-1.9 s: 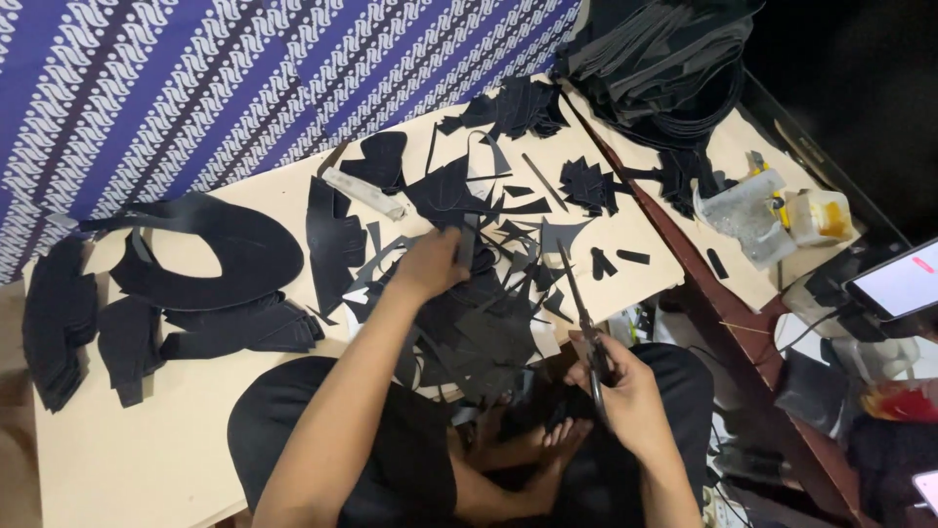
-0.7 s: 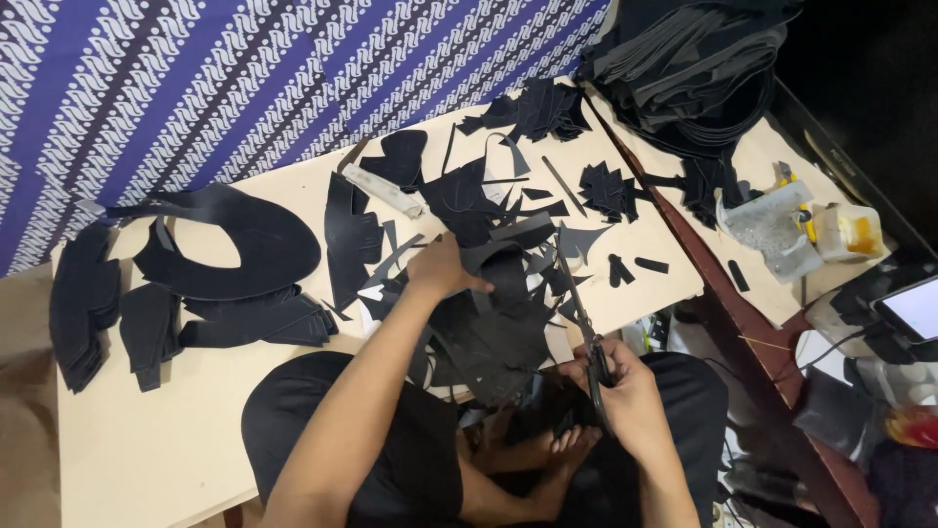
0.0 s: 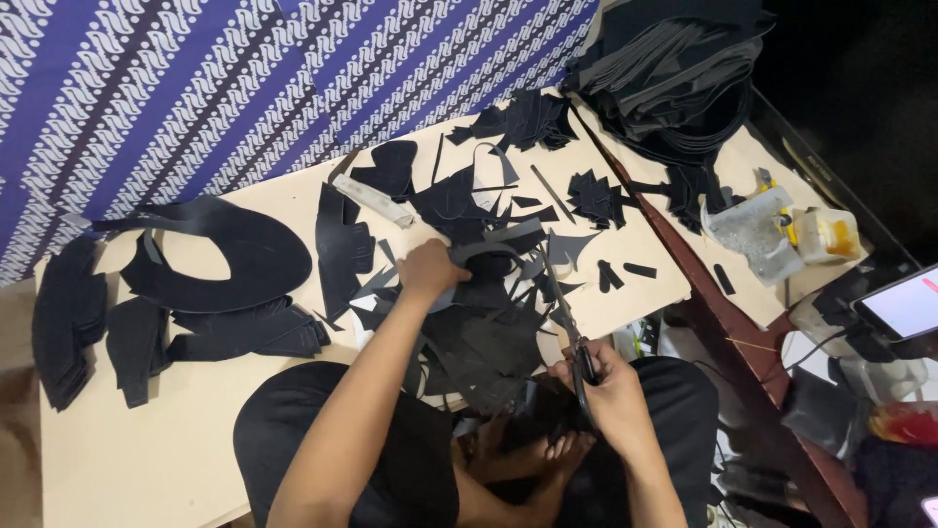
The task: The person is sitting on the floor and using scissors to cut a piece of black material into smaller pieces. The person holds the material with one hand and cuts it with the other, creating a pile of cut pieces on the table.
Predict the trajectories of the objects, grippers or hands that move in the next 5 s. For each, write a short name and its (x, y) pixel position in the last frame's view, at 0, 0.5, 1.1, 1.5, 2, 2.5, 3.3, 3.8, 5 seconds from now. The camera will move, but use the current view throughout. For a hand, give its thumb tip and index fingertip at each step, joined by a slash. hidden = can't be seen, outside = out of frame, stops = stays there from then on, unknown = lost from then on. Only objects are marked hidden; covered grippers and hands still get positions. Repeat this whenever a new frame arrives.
large black-handled scissors: (569, 327) (534, 282) (607, 290) (603, 269) (524, 346) (533, 346) (526, 377) (510, 375) (521, 362)
black material piece with traced outline: (491, 267) (466, 283) (505, 281) (504, 234) (455, 234) (471, 240) (468, 224) (485, 223) (505, 237)
left hand: (475, 274)/(445, 263) (460, 272)/(453, 262) (430, 302)/(431, 255) (547, 285)/(549, 261) (500, 263)/(488, 233) (512, 269)/(503, 242) (474, 259)/(475, 223) (474, 274)/(483, 225) (495, 284)/(503, 235)
right hand: (555, 366)/(567, 365) (494, 301)/(515, 304) (535, 310)/(566, 303) (542, 275)/(567, 279) (507, 362)/(497, 341) (522, 369)/(505, 320) (524, 387)/(508, 392) (543, 413)/(497, 397) (512, 387)/(515, 413)

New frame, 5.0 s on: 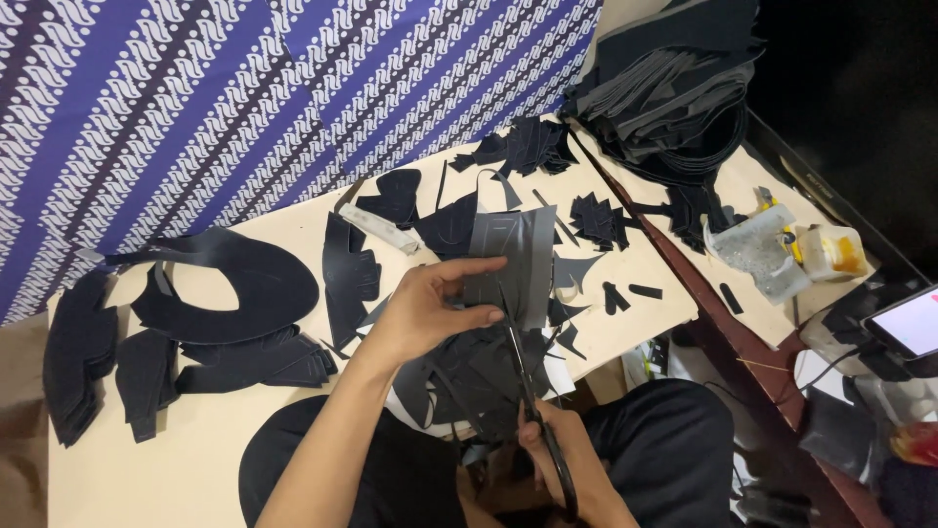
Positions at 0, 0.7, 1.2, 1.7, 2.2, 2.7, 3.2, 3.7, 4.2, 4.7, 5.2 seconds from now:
large black-handled scissors: (528, 390) (535, 393) (542, 397) (537, 387) (538, 380) (536, 372) (531, 367) (524, 391) (522, 391) (527, 393) (540, 384)
black material piece with traced outline: (507, 265) (519, 293) (523, 292) (524, 300) (528, 299) (529, 303) (500, 273) (469, 308) (465, 314) (466, 314) (471, 299)
left hand: (499, 313)/(505, 263) (506, 314)/(518, 263) (510, 302)/(514, 259) (509, 306)/(515, 253) (518, 302)/(515, 251) (525, 307)/(523, 258) (492, 287)/(491, 253) (483, 320)/(478, 344) (489, 329)/(488, 351) (489, 329)/(488, 351) (484, 298)/(457, 309)
right hand: (519, 417)/(523, 443) (536, 413)/(508, 430) (539, 409)/(523, 443) (538, 396)/(511, 384) (521, 394)/(517, 423) (528, 377)/(512, 400) (517, 385)/(513, 410) (533, 428)/(509, 421) (531, 426)/(511, 425) (522, 418)/(529, 430) (531, 408)/(547, 433)

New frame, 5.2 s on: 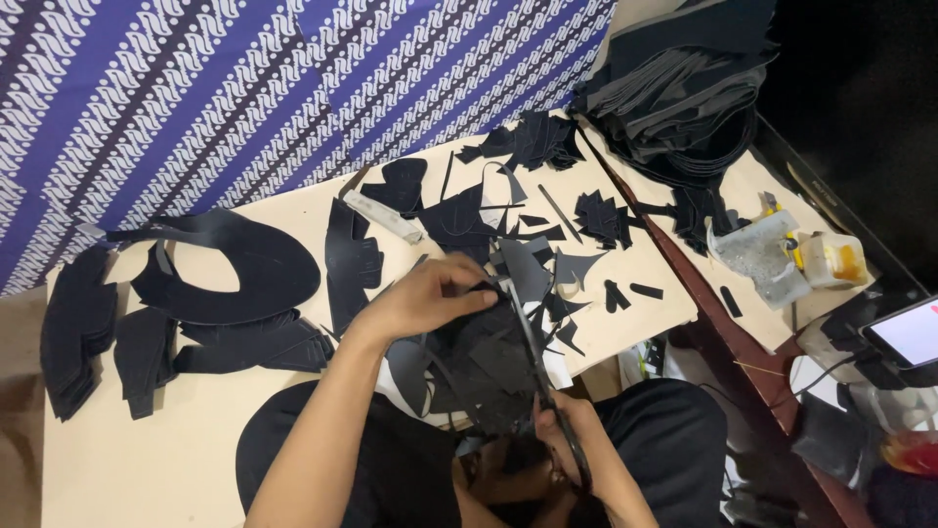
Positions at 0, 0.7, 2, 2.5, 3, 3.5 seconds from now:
large black-handled scissors: (541, 378) (623, 299) (529, 370) (533, 375) (533, 377) (541, 371)
black material piece with traced outline: (478, 290) (498, 254) (511, 248) (514, 250) (514, 255) (525, 281)
left hand: (490, 290)/(463, 300) (513, 284)/(507, 289) (515, 303)/(520, 255) (518, 302)/(525, 256) (518, 299)/(520, 250) (523, 299)/(527, 254)
right hand: (531, 401)/(546, 428) (536, 303)/(571, 307) (524, 402)/(504, 408) (517, 398)/(515, 411) (520, 400)/(524, 426) (525, 392)/(518, 406)

